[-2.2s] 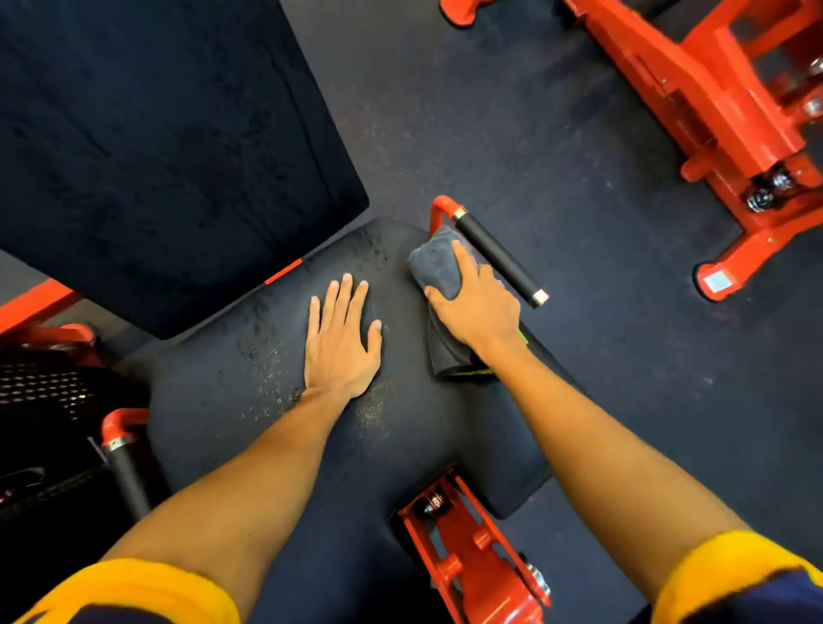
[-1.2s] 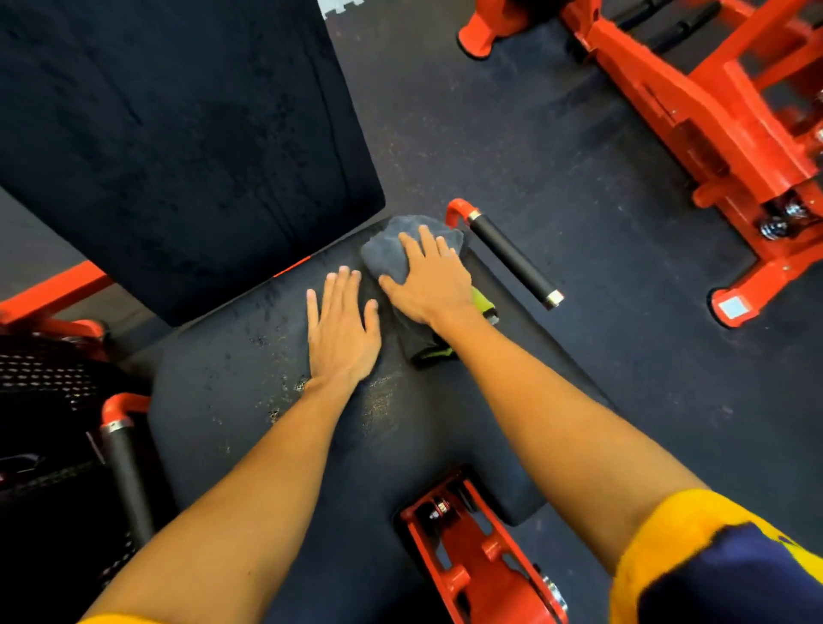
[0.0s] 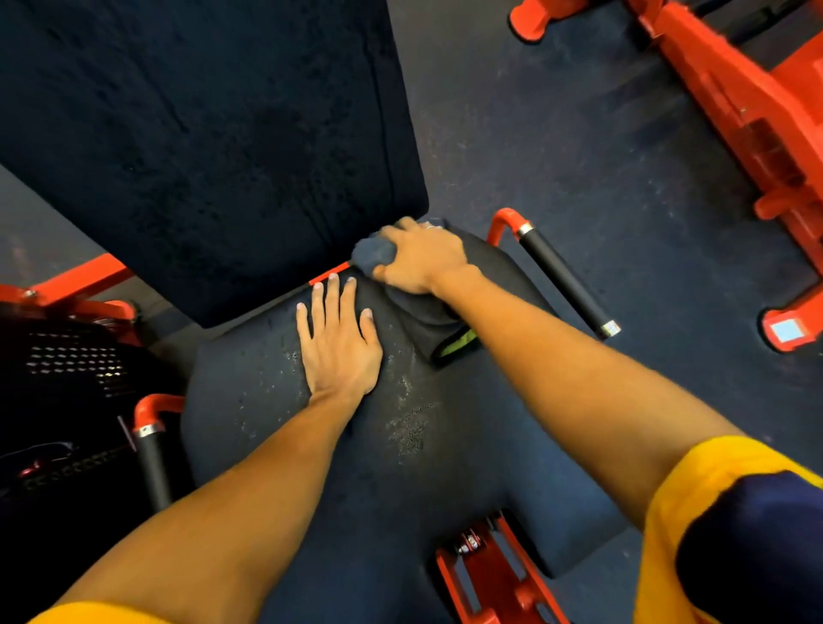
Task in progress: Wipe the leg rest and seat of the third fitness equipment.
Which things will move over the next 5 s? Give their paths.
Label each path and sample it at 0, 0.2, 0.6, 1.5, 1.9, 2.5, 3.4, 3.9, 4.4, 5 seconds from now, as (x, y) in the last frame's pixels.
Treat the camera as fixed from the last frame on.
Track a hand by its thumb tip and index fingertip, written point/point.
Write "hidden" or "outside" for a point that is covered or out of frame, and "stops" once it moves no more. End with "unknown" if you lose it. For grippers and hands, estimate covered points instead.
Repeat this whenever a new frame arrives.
gray and green cleaning cloth: (418, 286) (439, 273) (431, 277) (441, 342) (423, 391) (439, 406) (361, 373) (350, 342) (351, 312) (313, 344)
left hand: (361, 314)/(343, 282) (361, 312)/(342, 281) (354, 311)/(342, 281) (356, 318)/(343, 283) (339, 356)/(326, 317) (314, 422)/(297, 380) (291, 409)/(267, 368) (276, 364)/(255, 327) stops
right hand: (373, 265)/(384, 234) (396, 249)/(412, 226) (391, 259)/(401, 226) (410, 330)/(425, 279) (395, 387)/(409, 332) (416, 408)/(433, 350) (329, 394)/(337, 338) (314, 353)/(324, 300) (308, 303)/(328, 264) (277, 355)/(289, 297)

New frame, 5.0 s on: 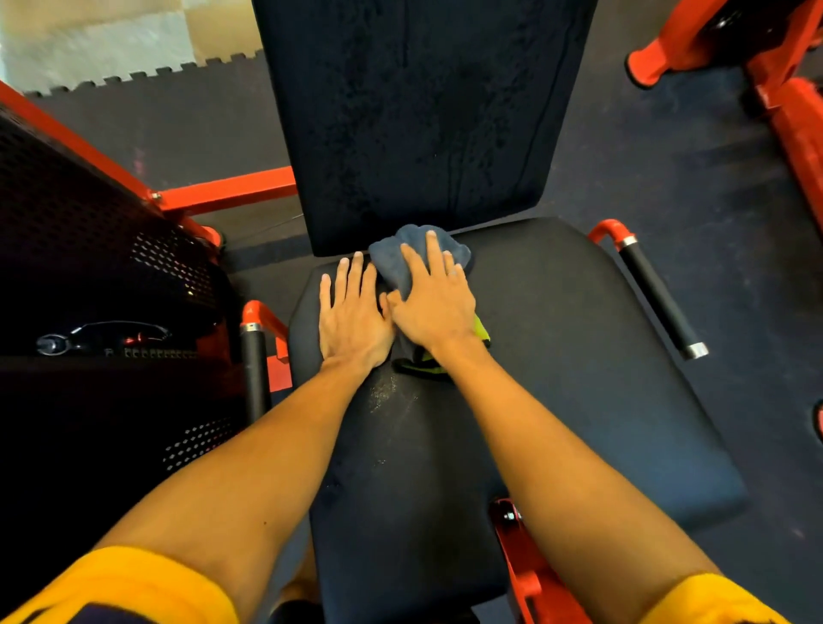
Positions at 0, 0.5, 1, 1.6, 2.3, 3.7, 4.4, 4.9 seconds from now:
gray and green cleaning cloth: (422, 289) (404, 302) (378, 295) (377, 310) (430, 338) (332, 491) (332, 421) (331, 379)
left hand: (381, 295)/(367, 263) (344, 322)/(326, 286) (339, 340)/(313, 301) (337, 342)/(314, 305) (336, 344)/(317, 309) (320, 549)/(321, 533) (316, 547)/(310, 522) (309, 497)/(301, 475)
right hand: (391, 290)/(411, 243) (365, 297)/(385, 252) (335, 289)/(342, 247) (347, 316)/(351, 267) (412, 338)/(431, 285) (294, 535)/(291, 489) (273, 451)/(276, 416) (289, 400)/(280, 360)

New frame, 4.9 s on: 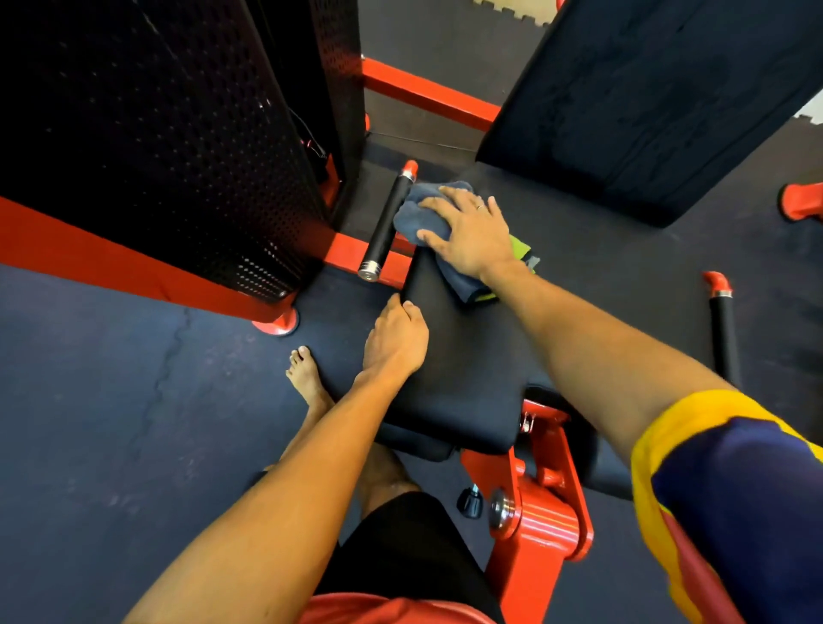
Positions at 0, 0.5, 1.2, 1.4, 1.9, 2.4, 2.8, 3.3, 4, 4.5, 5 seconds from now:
gray and green cleaning cloth: (457, 239) (481, 209) (490, 195) (475, 199) (457, 224) (432, 298) (415, 368) (371, 385) (514, 214) (724, 114) outside
left hand: (404, 302)/(394, 293) (425, 251)/(412, 240) (442, 218)/(425, 209) (442, 221)/(424, 211) (413, 269)/(406, 263) (381, 332)/(392, 326) (346, 378)/(351, 350) (335, 376)/(334, 343) (464, 129)/(468, 87) outside outside
right hand: (423, 233)/(428, 205) (458, 206)/(468, 177) (444, 170)/(456, 164) (425, 172)/(437, 179) (412, 228)/(422, 214) (383, 309)/(395, 281) (356, 388)/(372, 348) (347, 390)/(374, 337) (520, 161)/(597, 165) outside outside

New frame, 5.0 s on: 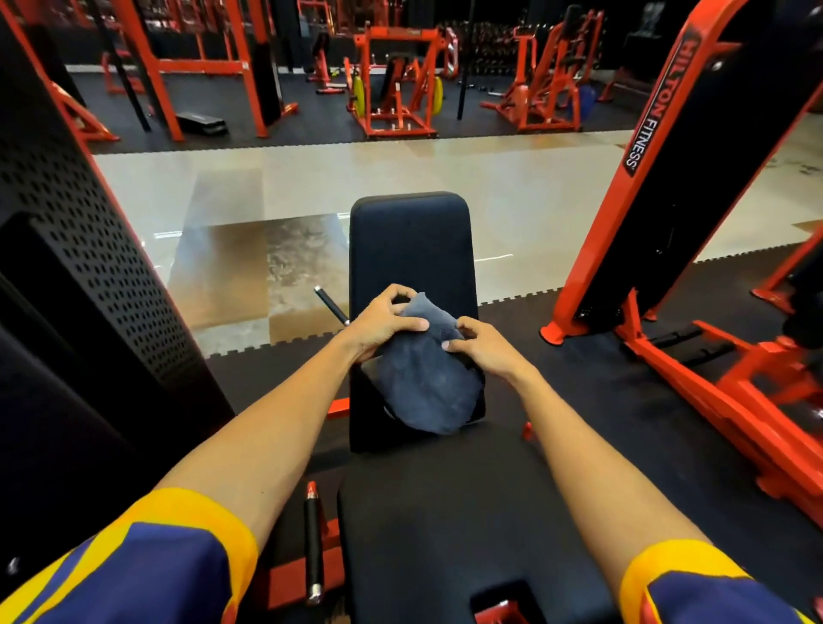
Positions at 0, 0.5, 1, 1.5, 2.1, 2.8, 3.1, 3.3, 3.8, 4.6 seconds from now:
gray and green cleaning cloth: (424, 367) (416, 268) (380, 232) (434, 235) (429, 221) (395, 214) (439, 220) (411, 210) (409, 210) (448, 241)
left hand: (428, 330)/(418, 303) (372, 223)/(379, 221) (363, 201)/(376, 199) (366, 198)/(382, 197) (364, 196)/(381, 195) (362, 197)/(378, 194) (364, 197)/(381, 196) (363, 197)/(380, 195) (364, 197)/(378, 197) (391, 196)/(414, 190)
right hand: (444, 349)/(457, 347) (441, 245)/(449, 248) (361, 207)/(392, 198) (445, 190)/(455, 186) (425, 196)/(450, 185) (370, 215)/(382, 193) (436, 201)/(450, 188) (382, 198)/(390, 191) (380, 185)/(391, 188) (462, 208)/(478, 216)

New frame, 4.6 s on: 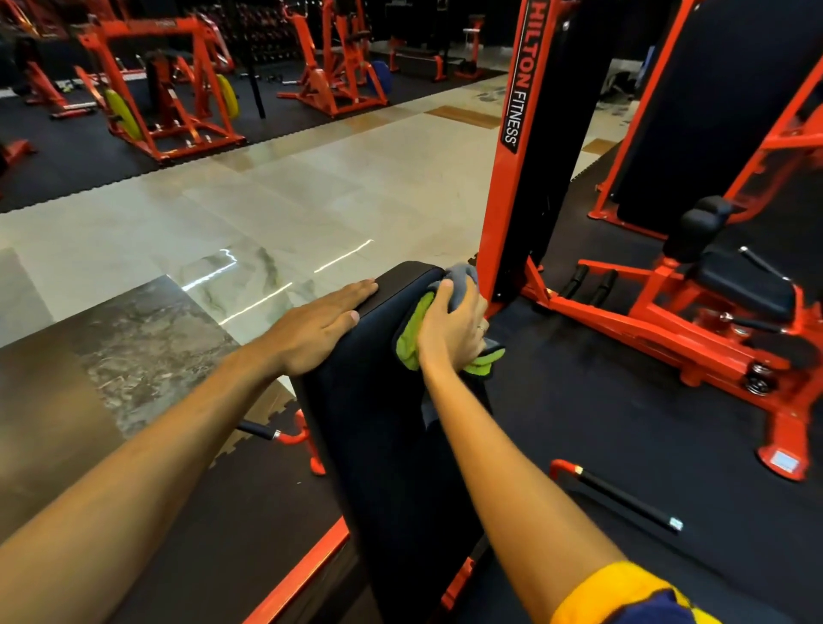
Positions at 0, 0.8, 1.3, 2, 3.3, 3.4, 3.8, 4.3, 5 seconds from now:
gray and green cleaning cloth: (444, 332) (380, 393) (364, 440) (363, 440) (447, 379) (453, 393) (460, 360) (470, 400) (427, 455)
left hand: (352, 312)/(373, 282) (337, 325)/(360, 300) (322, 335)/(340, 310) (321, 333)/(337, 309) (424, 372)/(436, 323) (425, 371)/(437, 320) (428, 373)/(441, 320) (427, 370)/(441, 319) (425, 377)/(444, 330)
right hand: (451, 283)/(465, 281) (345, 417)/(378, 361) (315, 488)/(355, 417) (328, 458)/(354, 397) (443, 356)/(469, 328) (456, 371)/(480, 347) (457, 326)/(467, 296) (454, 346)/(475, 330) (406, 441)/(445, 419)

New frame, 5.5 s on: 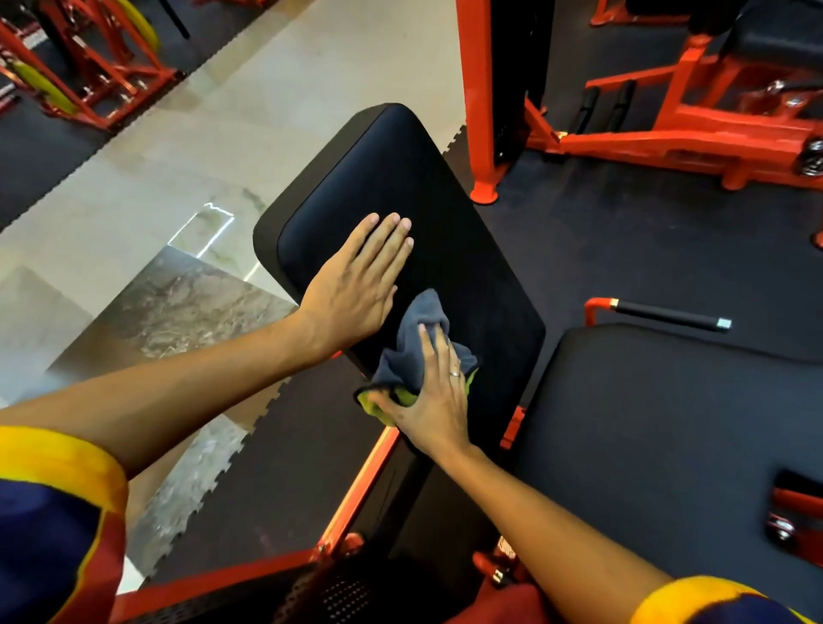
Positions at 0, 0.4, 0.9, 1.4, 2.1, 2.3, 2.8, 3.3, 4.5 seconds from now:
gray and green cleaning cloth: (418, 358) (406, 361) (426, 345) (446, 333) (496, 331) (488, 351) (510, 314) (516, 296) (465, 372)
left hand: (402, 279)/(412, 225) (405, 279)/(413, 225) (404, 281)/(414, 227) (427, 285)/(440, 235) (468, 268)/(478, 228) (475, 266)/(484, 228) (480, 267)/(491, 229) (486, 269)/(496, 230) (469, 321)/(481, 277)
right hand: (370, 391)/(429, 321) (363, 396)/(398, 329) (412, 334)/(449, 288) (425, 308)/(467, 280) (492, 298)/(519, 292) (481, 319)/(512, 308) (511, 265)/(523, 268) (507, 238)/(507, 259) (459, 338)/(494, 338)

